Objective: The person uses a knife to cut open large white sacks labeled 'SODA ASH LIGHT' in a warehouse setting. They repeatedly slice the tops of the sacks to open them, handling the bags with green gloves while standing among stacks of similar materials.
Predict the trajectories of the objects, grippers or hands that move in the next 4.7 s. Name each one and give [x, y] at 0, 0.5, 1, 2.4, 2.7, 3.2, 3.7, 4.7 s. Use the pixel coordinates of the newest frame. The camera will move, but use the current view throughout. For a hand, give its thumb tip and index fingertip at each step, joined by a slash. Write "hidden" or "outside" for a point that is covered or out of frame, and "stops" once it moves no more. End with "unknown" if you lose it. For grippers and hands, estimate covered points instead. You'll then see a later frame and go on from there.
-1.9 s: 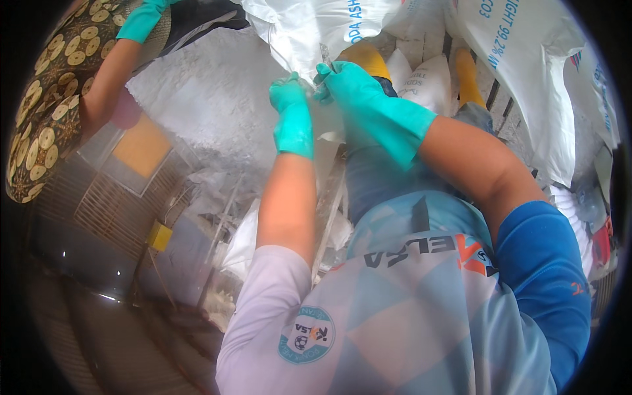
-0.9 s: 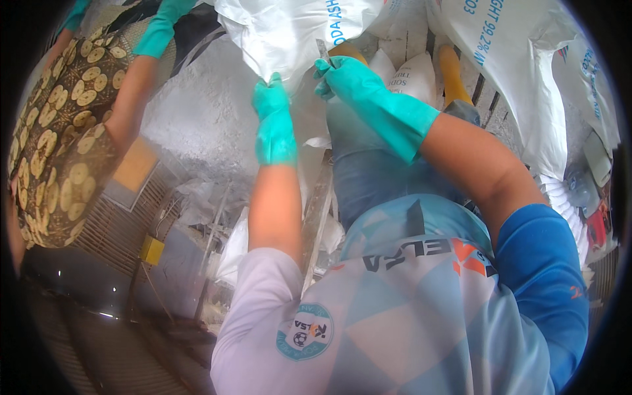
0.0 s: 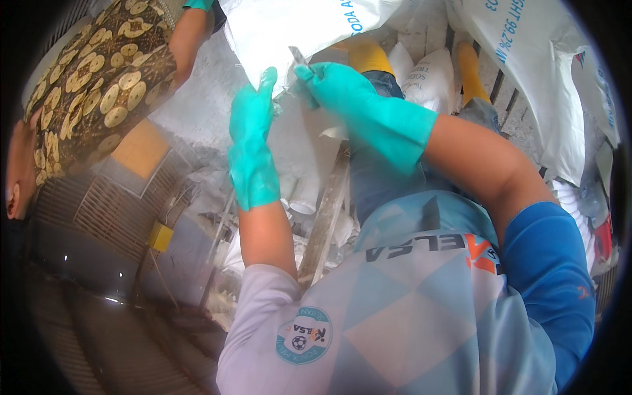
small metal knife: [301, 64] [283, 87] [279, 95] [280, 74] [291, 122] [256, 58] [240, 69] [280, 14]
large white soda ash sack: [296, 20] [297, 26] [296, 28] [311, 17] [307, 21] [282, 15] [271, 18] outside
left hand: [279, 70]/[270, 85] [266, 71]/[270, 88] [269, 69]/[271, 90] [277, 60]/[277, 77] [262, 65]/[262, 87] [229, 44]/[220, 71] [219, 55]/[218, 84] [232, 18]/[235, 32]
right hand: [296, 75]/[304, 91] [283, 99]/[294, 116] [278, 110]/[288, 125] [277, 90]/[276, 103] [290, 121]/[293, 137] [253, 65]/[255, 91] [236, 78]/[241, 103] [274, 23]/[273, 53]

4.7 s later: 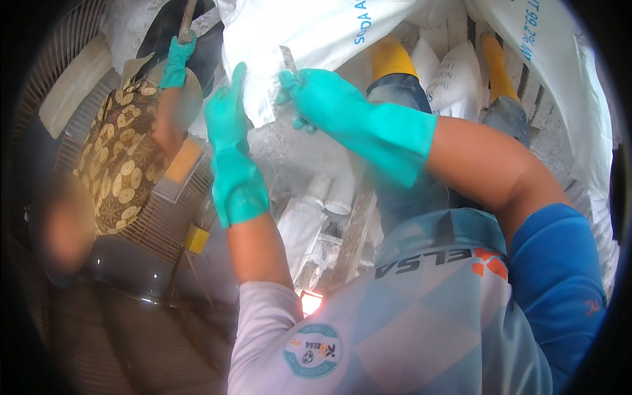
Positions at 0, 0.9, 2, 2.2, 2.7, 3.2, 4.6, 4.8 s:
small metal knife: [290, 64] [234, 98] [158, 133] [167, 126] [171, 142] [171, 118] [148, 122] [141, 139]
large white soda ash sack: [301, 26] [265, 49] [183, 80] [190, 78] [194, 75] [200, 61] [174, 77] [167, 89]
left hand: [242, 72]/[249, 83] [223, 103]/[228, 124] [146, 132]/[155, 148] [152, 128]/[160, 147] [151, 132]/[162, 133] [150, 117]/[162, 117] [131, 117]/[140, 125] [128, 141]/[137, 142]
right hand: [285, 78]/[290, 107] [225, 113]/[237, 133] [152, 143]/[172, 162] [161, 138]/[182, 155] [166, 151]/[183, 169] [165, 131]/[179, 147] [143, 137]/[161, 149] [136, 150]/[154, 161]

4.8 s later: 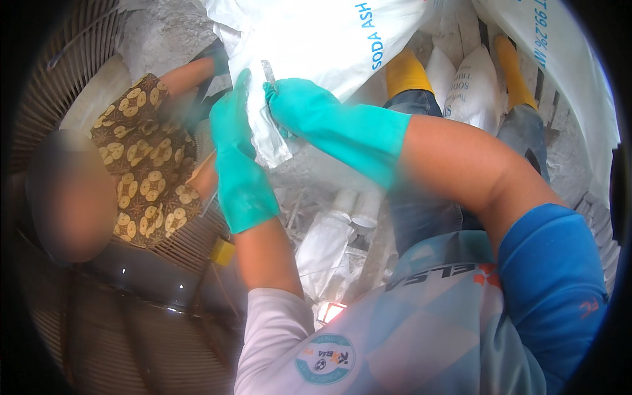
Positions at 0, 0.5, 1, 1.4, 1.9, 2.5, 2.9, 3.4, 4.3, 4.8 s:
small metal knife: [270, 77] [251, 66] [276, 70] [268, 84] [257, 97] [236, 72] [230, 99] [241, 93] [253, 116] [218, 80]
large white soda ash sack: [316, 35] [295, 21] [319, 31] [312, 47] [271, 38] [269, 31] [266, 52] [279, 49] [262, 45] [255, 40]
left hand: [245, 80]/[249, 88] [234, 67]/[229, 67] [252, 95]/[240, 76] [253, 109]/[241, 84] [204, 80]/[211, 91] [222, 66]/[224, 83] [210, 96]/[218, 104] [223, 91]/[227, 90] [201, 93]/[208, 86] [209, 69]/[202, 89]
right hand: [264, 86]/[277, 107] [246, 87]/[253, 97] [273, 80]/[281, 102] [271, 115]/[278, 117] [260, 108]/[257, 122] [240, 93]/[242, 104] [241, 134]/[247, 132] [245, 119]/[253, 120] [251, 137]/[255, 144] [215, 92]/[227, 112]

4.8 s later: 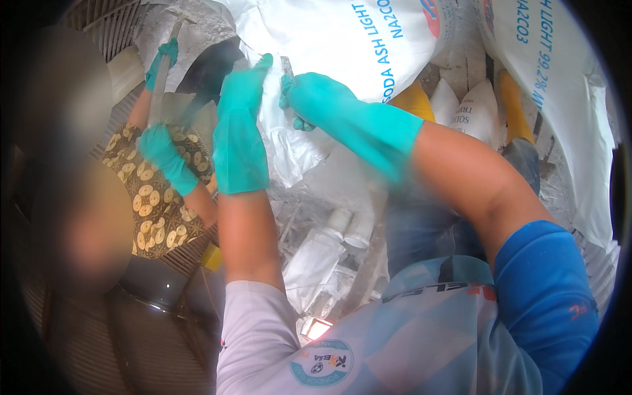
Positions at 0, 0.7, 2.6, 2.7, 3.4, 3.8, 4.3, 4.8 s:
small metal knife: [288, 72] [291, 82] [279, 85] [279, 84] [304, 84] [293, 60] [282, 69] [283, 89]
large white soda ash sack: [326, 44] [333, 56] [327, 60] [327, 59] [328, 55] [329, 48] [330, 53] [330, 58]
left hand: [271, 60]/[253, 79] [262, 76]/[260, 70] [259, 80]/[260, 90] [259, 79]/[261, 93] [245, 79]/[247, 85] [267, 62]/[258, 72] [262, 66]/[267, 77] [255, 75]/[252, 64]
right hand: [283, 83]/[289, 106] [288, 101]/[295, 111] [277, 112]/[284, 125] [278, 114]/[285, 125] [299, 107]/[302, 114] [293, 76]/[293, 96] [281, 84]/[289, 102] [286, 112]/[294, 112]

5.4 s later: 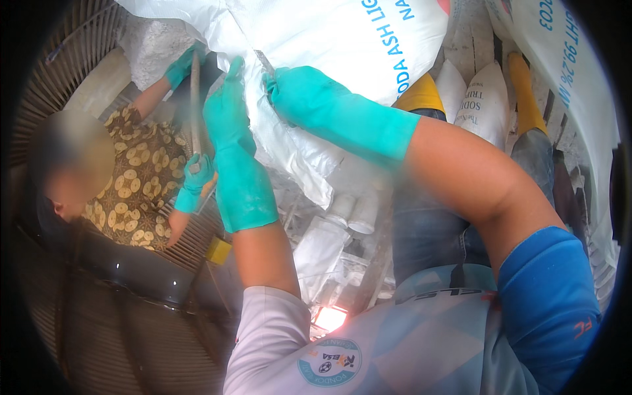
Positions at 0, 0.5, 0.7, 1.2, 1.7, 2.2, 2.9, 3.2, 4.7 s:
small metal knife: [268, 67] [268, 88] [278, 62] [265, 70] [274, 56] [257, 54] [260, 52] [287, 68] outside
large white soda ash sack: [326, 44] [320, 45] [327, 37] [326, 43] [316, 33] [322, 38] [327, 39] [322, 28] outside
left hand: [233, 72]/[237, 61] [222, 87]/[221, 75] [227, 80]/[233, 74] [226, 88]/[228, 86] [192, 58]/[207, 73] [236, 55]/[232, 78] [240, 51]/[243, 70] [226, 59]/[231, 54] [277, 5]/[253, 26]
right hand: [266, 78]/[279, 92] [272, 105]/[275, 118] [275, 88]/[283, 97] [268, 101]/[272, 106] [278, 85]/[279, 102] [252, 69]/[273, 90] [262, 74]/[270, 84] [291, 86]/[297, 91] [317, 6]/[324, 32]

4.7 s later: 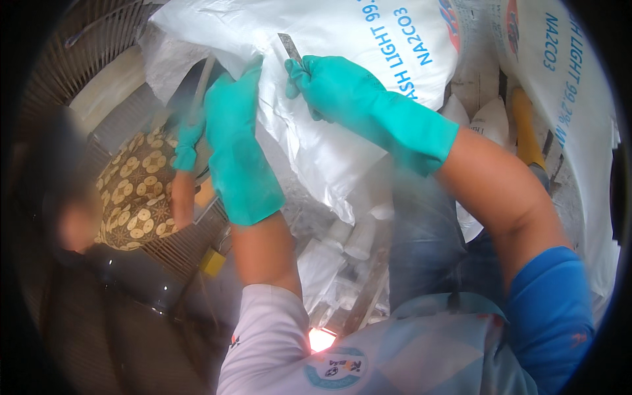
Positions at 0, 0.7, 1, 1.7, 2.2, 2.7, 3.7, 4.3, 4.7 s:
small metal knife: [294, 53] [247, 94] [260, 117] [253, 81] [250, 92] [250, 96] [256, 81] [249, 105] [251, 116]
large white soda ash sack: [334, 51] [304, 84] [313, 85] [309, 78] [308, 87] [309, 88] [297, 83] [301, 100] [302, 103]
left hand: [255, 61]/[236, 77] [224, 95]/[230, 122] [224, 97]/[228, 124] [236, 93]/[230, 125] [231, 103]/[233, 137] [236, 114]/[239, 113] [231, 99]/[229, 120] [235, 121]/[243, 132] [237, 120]/[240, 150]
right hand: [289, 70]/[299, 95] [255, 125]/[266, 134] [267, 143]/[268, 141] [253, 105]/[262, 108] [252, 106]/[265, 112] [249, 116]/[263, 127] [261, 100]/[266, 109] [248, 124]/[263, 130] [254, 141]/[263, 140]

